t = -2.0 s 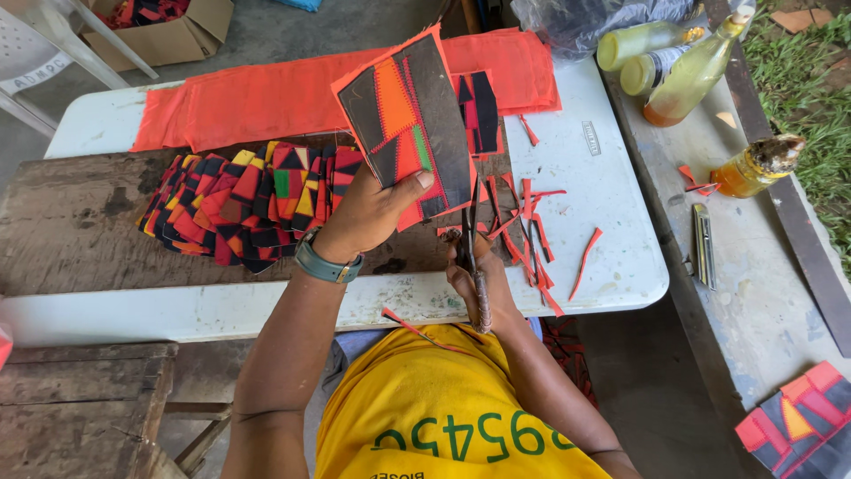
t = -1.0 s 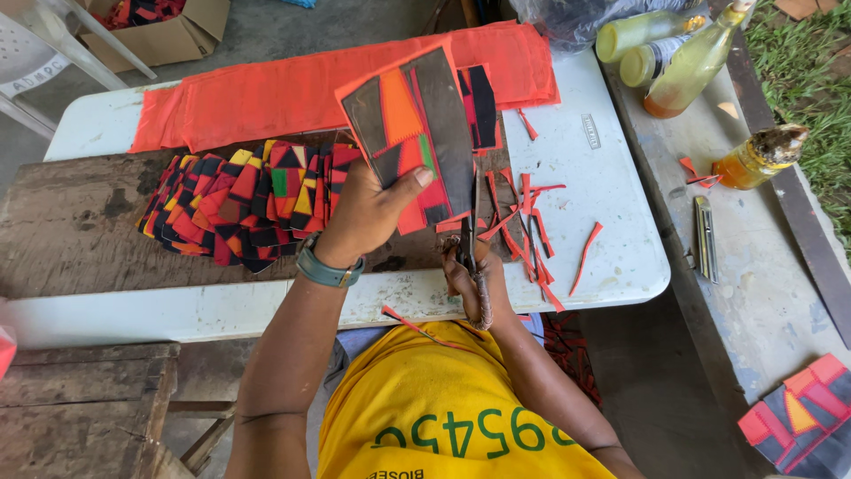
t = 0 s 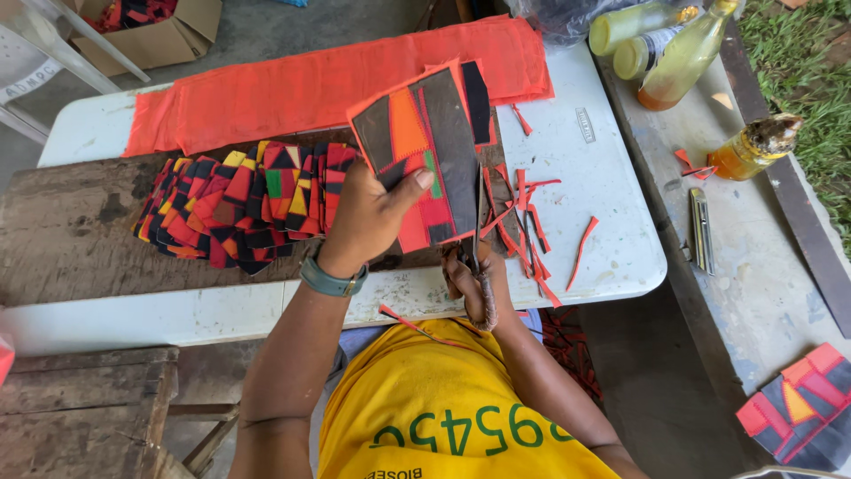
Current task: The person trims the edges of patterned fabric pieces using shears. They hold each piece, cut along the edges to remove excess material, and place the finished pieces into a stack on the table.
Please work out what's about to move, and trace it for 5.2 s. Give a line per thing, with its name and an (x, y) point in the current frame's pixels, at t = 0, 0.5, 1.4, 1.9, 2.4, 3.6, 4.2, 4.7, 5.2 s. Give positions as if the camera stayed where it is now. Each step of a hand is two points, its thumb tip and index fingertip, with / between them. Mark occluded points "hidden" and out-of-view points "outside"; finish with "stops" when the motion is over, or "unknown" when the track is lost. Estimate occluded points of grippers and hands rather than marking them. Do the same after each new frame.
large metal shears with wrapped handles: (476, 247) (483, 249) (486, 247) (487, 246) (485, 244) (518, 204) (526, 208) (469, 237) (468, 236)
patchwork fabric piece with orange wedge and green strip: (418, 158) (423, 181) (431, 203) (440, 222) (433, 218) (425, 258) (399, 167) (392, 163) (393, 171)
left hand: (428, 174)/(424, 158) (431, 192)/(427, 184) (436, 212)/(434, 200) (443, 228)/(441, 207) (436, 219)/(439, 197) (434, 258)/(459, 209) (430, 181)/(432, 162) (439, 172)/(438, 158) (437, 181)/(440, 170)
right hand: (451, 265)/(453, 269) (458, 263)/(454, 262) (453, 263)/(453, 262) (456, 256)/(451, 233) (458, 264)/(449, 264) (480, 240)/(462, 220) (501, 235)/(478, 229) (452, 257)/(449, 246) (450, 247)/(451, 259)

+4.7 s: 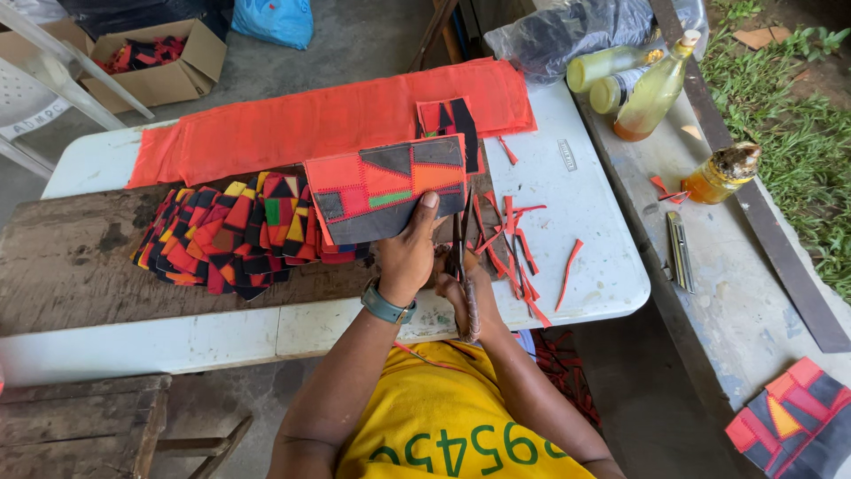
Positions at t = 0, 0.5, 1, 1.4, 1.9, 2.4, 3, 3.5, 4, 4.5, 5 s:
large metal shears with wrapped handles: (461, 258) (461, 257) (467, 252) (473, 252) (480, 252) (483, 260) (461, 272) stops
patchwork fabric piece with orange wedge and green strip: (388, 188) (389, 195) (397, 210) (405, 215) (411, 225) (412, 209) (396, 183) (398, 186) (407, 179) (413, 184) (417, 194)
left hand: (432, 196)/(431, 183) (430, 204)/(433, 195) (435, 218)/(436, 207) (440, 227)/(441, 216) (448, 239)/(453, 229) (441, 234)/(444, 214) (400, 227)/(415, 203) (405, 232)/(418, 207) (405, 222)/(420, 193) (414, 204)/(418, 177) (416, 212)/(420, 193)
right hand: (445, 278)/(442, 267) (443, 268)/(444, 279) (446, 268)/(446, 270) (450, 267)/(445, 266) (456, 264)/(449, 263) (453, 268)/(453, 289) (439, 296)/(431, 278) (440, 289)/(435, 278) (447, 288)/(444, 289) stops

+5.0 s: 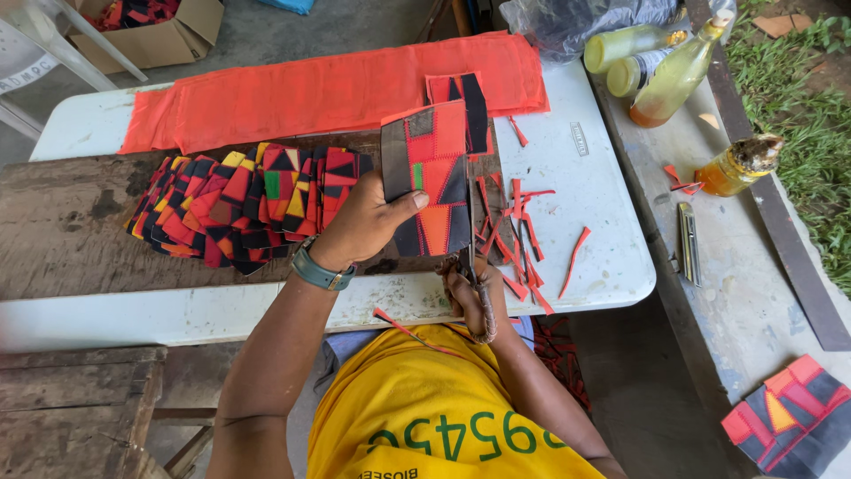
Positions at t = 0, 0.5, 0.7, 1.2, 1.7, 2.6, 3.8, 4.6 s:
large metal shears with wrapped handles: (471, 261) (477, 259) (480, 261) (484, 257) (489, 258) (518, 215) (480, 243) (467, 242)
patchwork fabric piece with orange wedge and green strip: (427, 178) (434, 202) (436, 210) (440, 228) (451, 246) (434, 270) (408, 181) (403, 187)
left hand: (426, 197)/(430, 178) (434, 217)/(441, 194) (436, 225)/(440, 197) (443, 241)/(448, 225) (449, 227)/(453, 208) (442, 251)/(455, 208) (462, 194)/(458, 184) (455, 195)/(453, 194)
right hand: (451, 275)/(444, 277) (453, 272)/(451, 279) (451, 269)/(448, 266) (458, 255)/(452, 251) (461, 254)/(451, 241) (484, 252)/(470, 242) (456, 259)/(452, 242) (447, 260)/(447, 241)

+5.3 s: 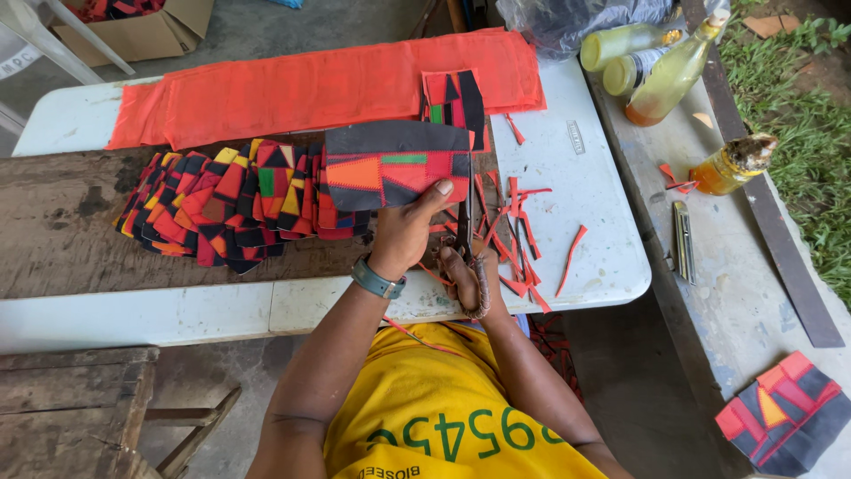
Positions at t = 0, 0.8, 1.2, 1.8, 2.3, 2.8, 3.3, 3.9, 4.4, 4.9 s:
large metal shears with wrapped handles: (467, 237) (477, 232) (480, 234) (480, 236) (486, 262) (514, 248) (565, 238) (569, 229) (564, 220) (560, 223)
patchwork fabric piece with orange wedge and green strip: (398, 165) (406, 182) (408, 189) (417, 179) (411, 180) (407, 182) (488, 231) (339, 196) stops
left hand: (441, 186)/(438, 171) (449, 204)/(444, 189) (454, 207)/(451, 198) (459, 200)/(462, 197) (451, 206)/(439, 177) (446, 204)/(438, 180) (457, 225)/(461, 206) (374, 128)/(354, 118) (443, 130)/(423, 130) (460, 140)/(406, 105)
right hand: (445, 248)/(445, 262) (456, 251)/(449, 243) (458, 244)/(448, 244) (458, 237)/(451, 246) (490, 295)/(471, 311) (503, 273)/(489, 287) (524, 256)/(517, 250) (538, 231)/(533, 248) (533, 227)/(527, 242) (528, 226)/(524, 245)

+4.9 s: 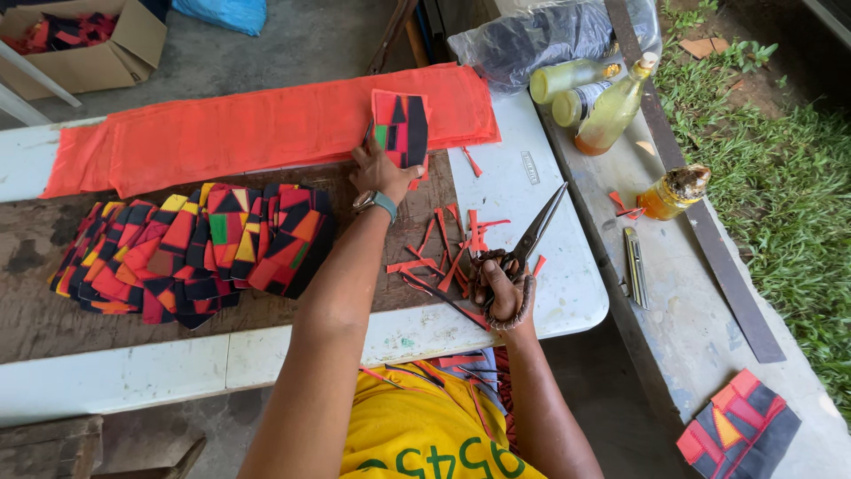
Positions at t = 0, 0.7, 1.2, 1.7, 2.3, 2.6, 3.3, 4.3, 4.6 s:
large metal shears with wrapped handles: (520, 255) (520, 258) (491, 218) (474, 288) (442, 287) (430, 280) (435, 279) (441, 284) (438, 289)
patchwork fabric piece with black triangle and green square: (400, 130) (392, 137) (416, 184) (368, 171) (339, 178) (349, 182) (347, 182) (370, 200) (372, 202)
left hand: (420, 173)/(366, 140) (369, 138)/(365, 136) (421, 229)/(420, 203) (391, 227)/(397, 199) (383, 227)/(383, 192) (394, 230)/(393, 205) (397, 232)/(391, 213) (396, 221)/(390, 184) (398, 220)/(393, 190)
right hand: (489, 260)/(487, 278) (489, 262)/(487, 280) (455, 237)/(454, 245) (440, 320)/(449, 323) (418, 311)/(420, 304) (408, 302)/(410, 282) (415, 295)/(417, 300) (419, 304)/(417, 309) (416, 314)/(412, 312)

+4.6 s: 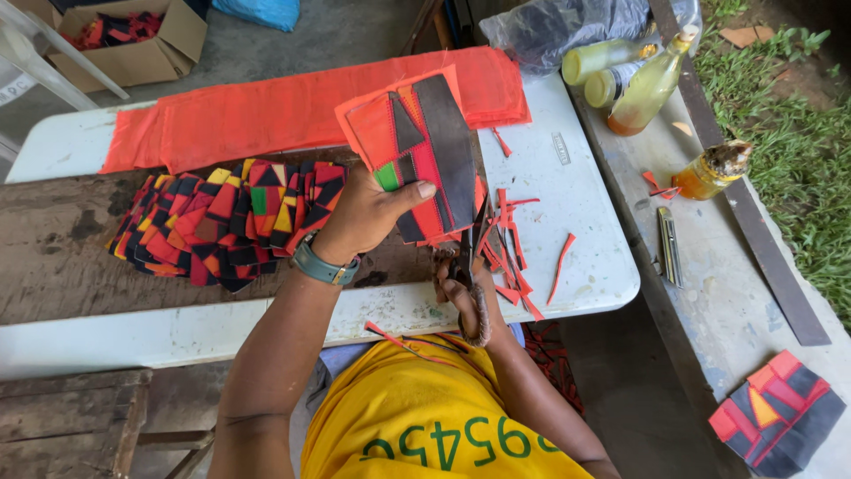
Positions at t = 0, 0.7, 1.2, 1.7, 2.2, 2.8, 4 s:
large metal shears with wrapped handles: (468, 259) (474, 261) (476, 260) (481, 260) (476, 261) (481, 261) (484, 255)
patchwork fabric piece with black triangle and green square: (411, 154) (417, 171) (427, 175) (429, 191) (435, 203) (433, 210) (446, 242)
left hand: (432, 186)/(427, 157) (434, 202)/(430, 169) (431, 189)/(431, 179) (432, 200)/(431, 192) (431, 213)/(431, 189) (433, 214)/(430, 189) (443, 244)/(444, 212)
right hand: (447, 282)/(442, 281) (456, 280)/(456, 285) (452, 276)/(452, 284) (456, 276)/(453, 280) (450, 280)/(448, 284) (452, 275)/(453, 285) (454, 261)/(444, 252)

